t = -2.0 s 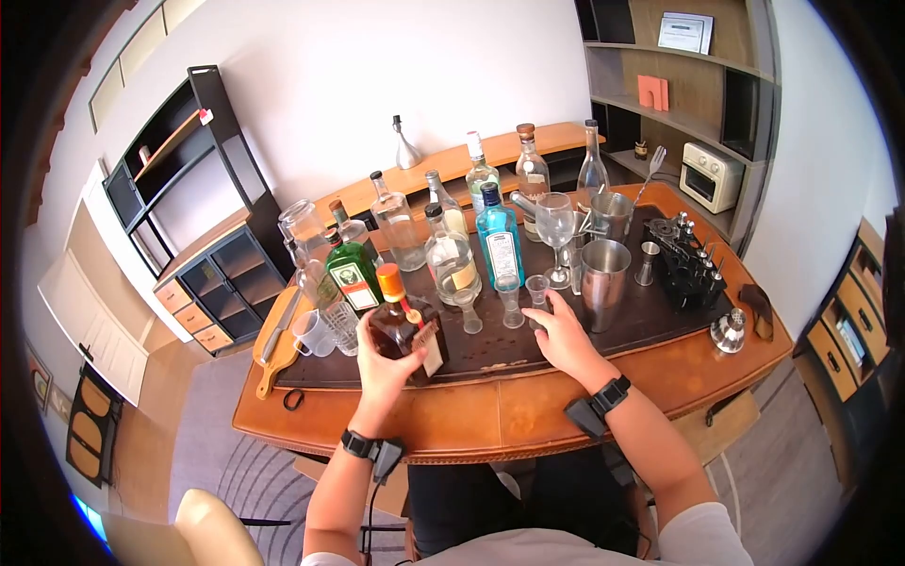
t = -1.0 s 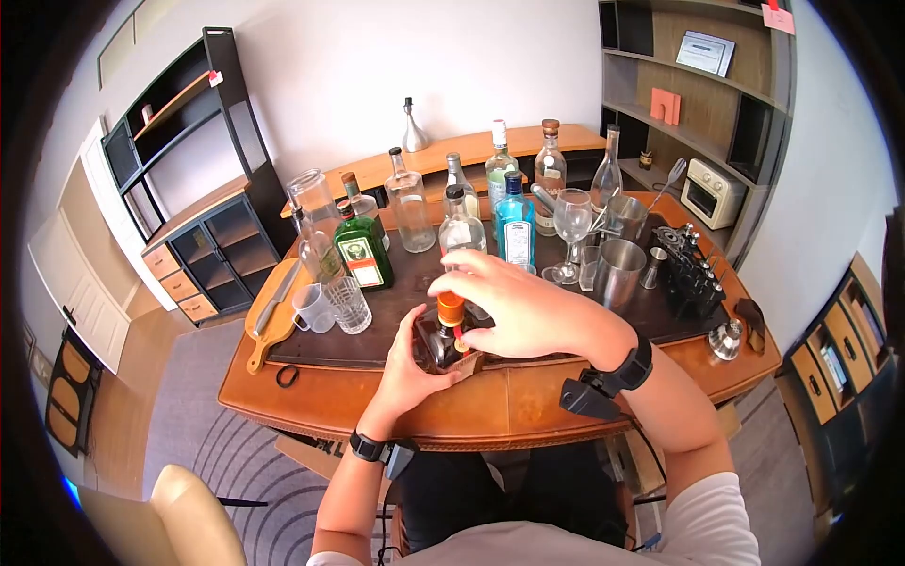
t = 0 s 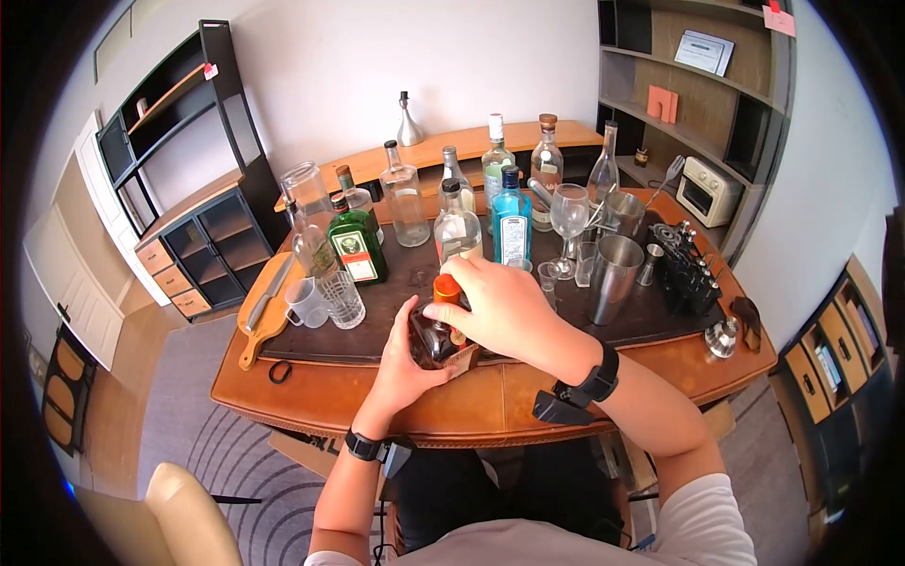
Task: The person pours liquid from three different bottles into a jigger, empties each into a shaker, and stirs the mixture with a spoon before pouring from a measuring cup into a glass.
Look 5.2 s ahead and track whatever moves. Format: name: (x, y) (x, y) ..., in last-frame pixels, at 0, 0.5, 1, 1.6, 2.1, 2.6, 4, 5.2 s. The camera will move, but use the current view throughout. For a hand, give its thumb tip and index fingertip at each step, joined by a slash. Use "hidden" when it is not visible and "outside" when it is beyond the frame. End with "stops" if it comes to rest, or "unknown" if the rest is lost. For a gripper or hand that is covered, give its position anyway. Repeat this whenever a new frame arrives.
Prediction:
square brown liqueur bottle: (440, 337) (441, 336) (436, 335) (437, 331) (435, 332) (431, 335) (415, 319) (408, 302)
orange bottle cap: (447, 287) (576, 286) (656, 320) stops
clear plastic jigger: (547, 284) (547, 284) (547, 284) (547, 284) (549, 294) (522, 348) (517, 354) (576, 283)
left hand: (452, 370)/(417, 296) (448, 368)/(409, 297) (446, 364)/(402, 298) (448, 366)/(410, 311) (451, 365)/(405, 312) (428, 362)/(415, 316) (397, 349)/(427, 313) (424, 331)/(378, 290)
right hand: (437, 312)/(452, 277) (576, 297)/(577, 274) (650, 324)/(662, 316) (542, 336)/(544, 308) (544, 320)/(534, 304) (528, 374)/(510, 364) (521, 381)/(506, 368) (573, 303)/(563, 291)

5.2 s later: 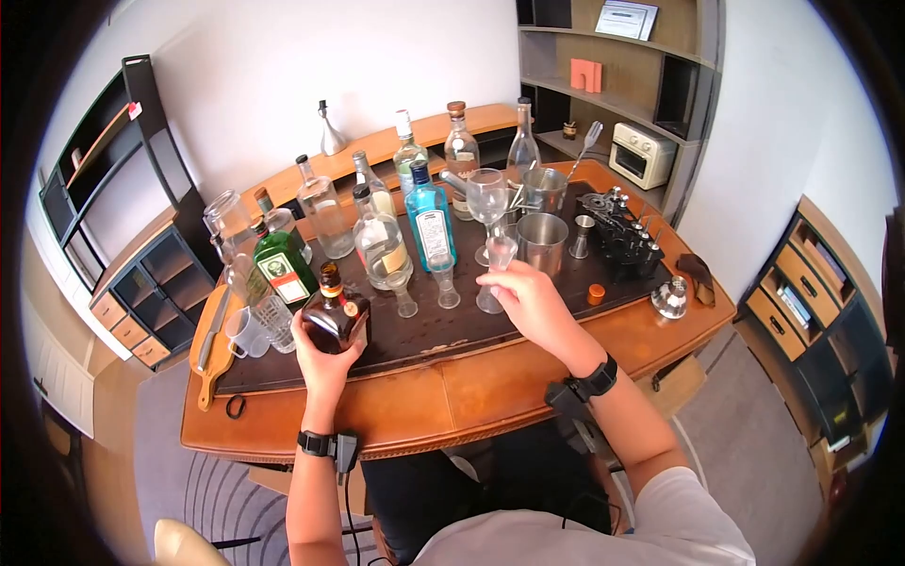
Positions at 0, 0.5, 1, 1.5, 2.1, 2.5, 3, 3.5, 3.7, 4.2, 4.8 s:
square brown liqueur bottle: (335, 317) (339, 318) (337, 319) (335, 319) (335, 316) (344, 324) (347, 332) (338, 331) stops
clear plastic jigger: (496, 270) (513, 230) (502, 241) (478, 274) stops
clear plastic jigger: (403, 294) (403, 294) (403, 294) (403, 294) (402, 292) (433, 323) (443, 343) (441, 345) stops
left hand: (357, 343)/(304, 309) (359, 345)/(307, 311) (358, 345)/(305, 312) (358, 345)/(303, 314) (357, 345)/(302, 313) (356, 352)/(309, 311) (344, 360)/(330, 320) (329, 360)/(338, 323) (326, 360)/(339, 325) (322, 355)/(341, 325) (319, 356)/(337, 323)
right hand: (496, 291)/(484, 280) (536, 225)/(525, 208) (520, 239)/(506, 221) (476, 303)/(470, 283) (402, 320)/(391, 293) (448, 343)/(425, 334) (460, 365)/(435, 356) (451, 368)/(436, 358) stops

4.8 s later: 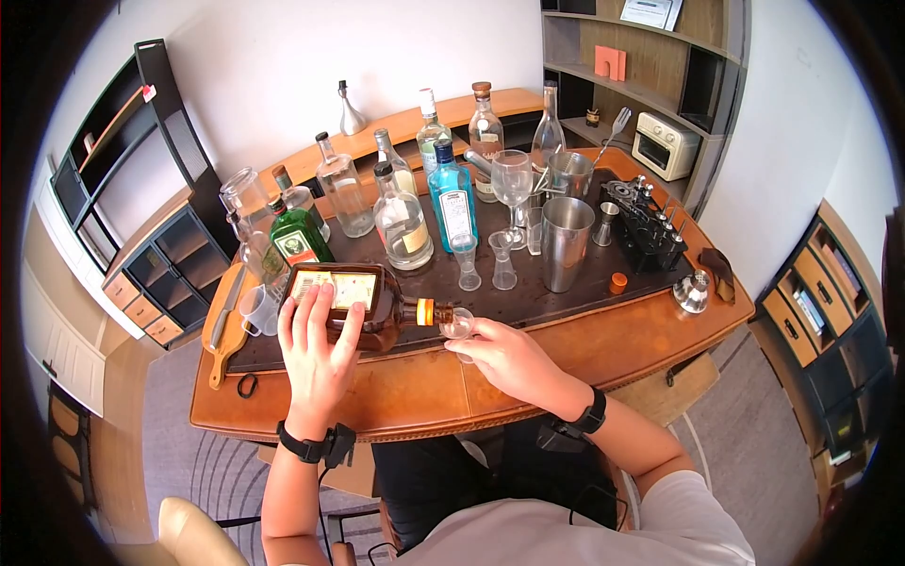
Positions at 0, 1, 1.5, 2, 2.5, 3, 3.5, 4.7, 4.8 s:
square brown liqueur bottle: (353, 307) (371, 318) (368, 307) (364, 306) (365, 308) (359, 305) (356, 306) (364, 306) (365, 307)
orange bottle cap: (618, 283) (618, 283) (618, 283) (618, 283) (618, 283) (618, 283) hidden (351, 273) (358, 270)
clear plastic jigger: (460, 333) (462, 324) (486, 285) (542, 209) (530, 214) (435, 271) (437, 278) stops
left hand: (336, 336)/(356, 303) (366, 343)/(353, 303) (374, 337)/(334, 293) (374, 335)/(332, 292) (375, 335)/(332, 293) (372, 336)/(321, 297) stops
right hand: (468, 357)/(451, 345) (476, 349)/(452, 338) (494, 304)/(475, 291) (564, 209)/(553, 188) (559, 219)/(536, 193) (431, 307)/(427, 274) (585, 286)/(591, 271) (367, 274)/(354, 265) (363, 276)/(368, 265)

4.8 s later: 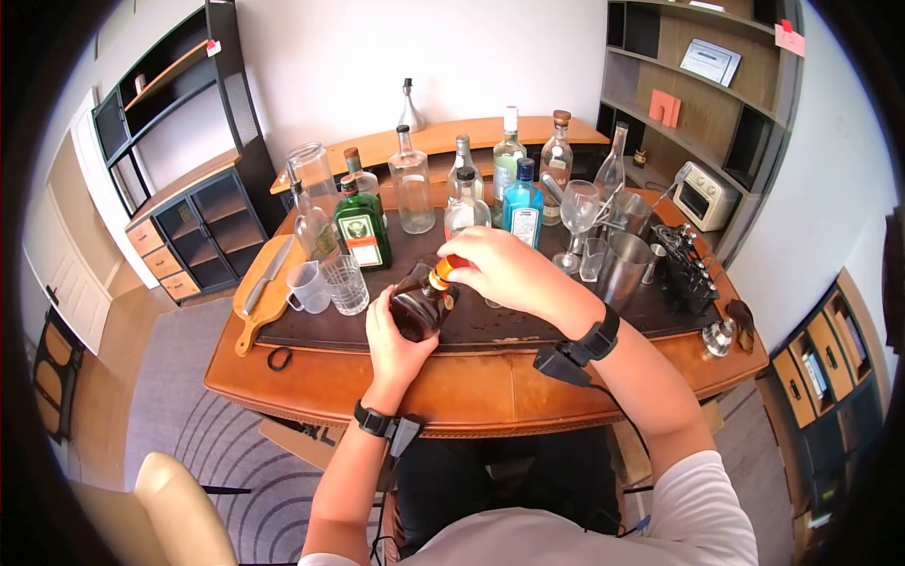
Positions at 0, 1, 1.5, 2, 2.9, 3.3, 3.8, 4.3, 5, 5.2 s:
square brown liqueur bottle: (421, 303) (409, 293) (415, 244) (413, 238) (409, 227) stops
orange bottle cap: (451, 265) (407, 241) hidden hidden (407, 186) stops
blue gin bottle: (522, 211) (522, 211) (522, 211) (522, 211) (525, 220) (518, 223) (527, 225) (494, 176) (437, 280) (435, 282)
dark blue bottle cap: (525, 168) (525, 168) (525, 168) (525, 168) (525, 168) (517, 172) (530, 177) (465, 87) (426, 222) (422, 223)
left hand: (431, 332)/(389, 285) (426, 320)/(367, 280) (412, 316)/(380, 288) (408, 317)/(392, 300) (536, 217)/(502, 175) (532, 224)/(509, 184) (539, 228)/(514, 187) (511, 167)/(458, 111) (450, 277)/(412, 234) (449, 279)/(409, 237)
right hand: (452, 271)/(456, 261) (405, 252)/(411, 239) (400, 196)/(412, 193) (394, 188)/(406, 182) (529, 335)/(535, 345) (523, 343)/(527, 351) (524, 341)/(527, 348) (532, 339)/(533, 344) (529, 340)/(530, 345) (517, 338)/(518, 340)

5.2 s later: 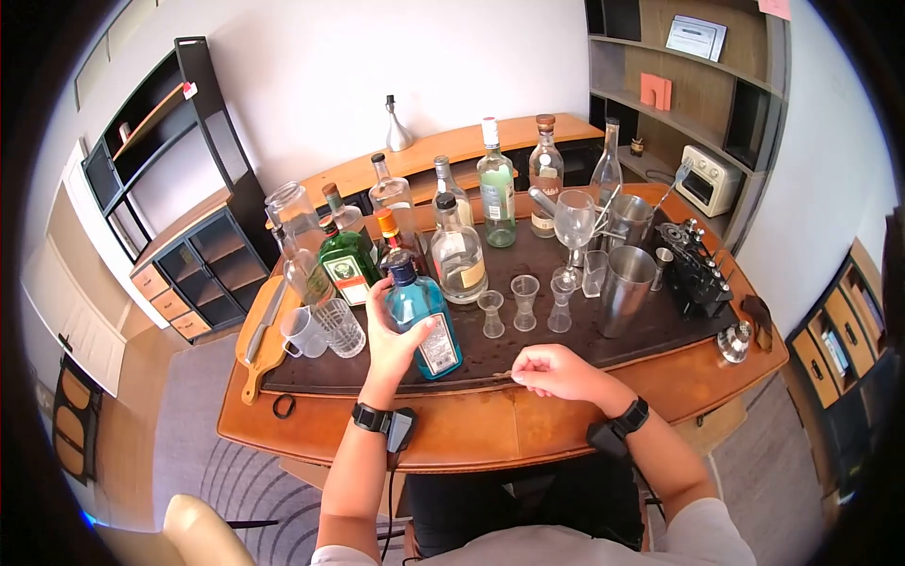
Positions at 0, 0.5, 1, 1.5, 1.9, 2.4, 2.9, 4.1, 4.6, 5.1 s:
clear plastic jigger: (561, 304) (561, 304) (561, 304) (561, 304) (561, 304) (561, 304) (561, 304) (561, 304) (554, 298) (503, 331)
dark blue bottle cap: (400, 266) hidden hidden hidden hidden (504, 346) (673, 337) stops
left hand: (436, 321)/(392, 280) (440, 324)/(398, 286) (436, 329)/(402, 284) (439, 330)/(409, 280) (439, 330)/(409, 280) (439, 330)/(415, 290) (439, 333)/(417, 291) (441, 349)/(424, 297) (446, 346)/(423, 295) (428, 329)/(401, 288)
right hand: (514, 376)/(516, 376) (379, 260)/(400, 258) (387, 269)/(391, 249) (391, 283)/(410, 258) (403, 275)/(400, 258) (503, 353)/(516, 337) (662, 337)/(676, 334) (543, 355)/(546, 312) (540, 344)/(536, 307) (509, 360)/(489, 343)

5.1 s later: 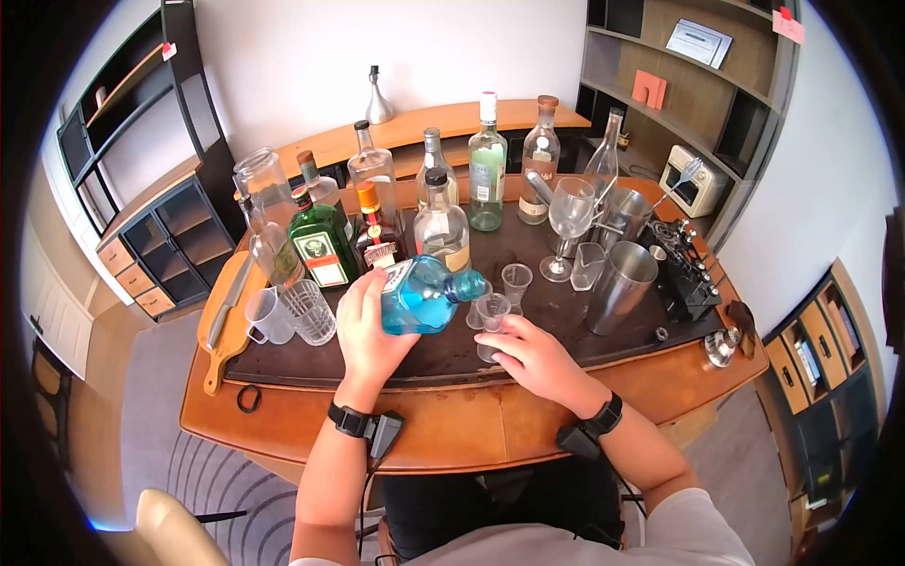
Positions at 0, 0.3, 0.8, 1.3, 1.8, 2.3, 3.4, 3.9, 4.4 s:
clear plastic jigger: (491, 324) (500, 327) (507, 329) (507, 330) (507, 330) (508, 331) (515, 323) (538, 308) (608, 287)
blue gin bottle: (412, 297) (399, 297) (394, 295) (391, 295) (391, 294) (391, 295) (405, 296) stops
left hand: (410, 319)/(384, 273) (395, 313)/(390, 274) (383, 308)/(395, 280) (380, 305)/(396, 282) (381, 305)/(395, 281) (381, 306)/(394, 281) (399, 316)/(391, 273) stops
right hand: (499, 357)/(480, 339) (505, 361)/(485, 344) (507, 364)/(492, 348) (506, 361)/(489, 348) (506, 362)/(489, 348) (506, 362)/(489, 348) (509, 357)/(495, 342) (529, 345)/(516, 323) (598, 291)/(597, 260)

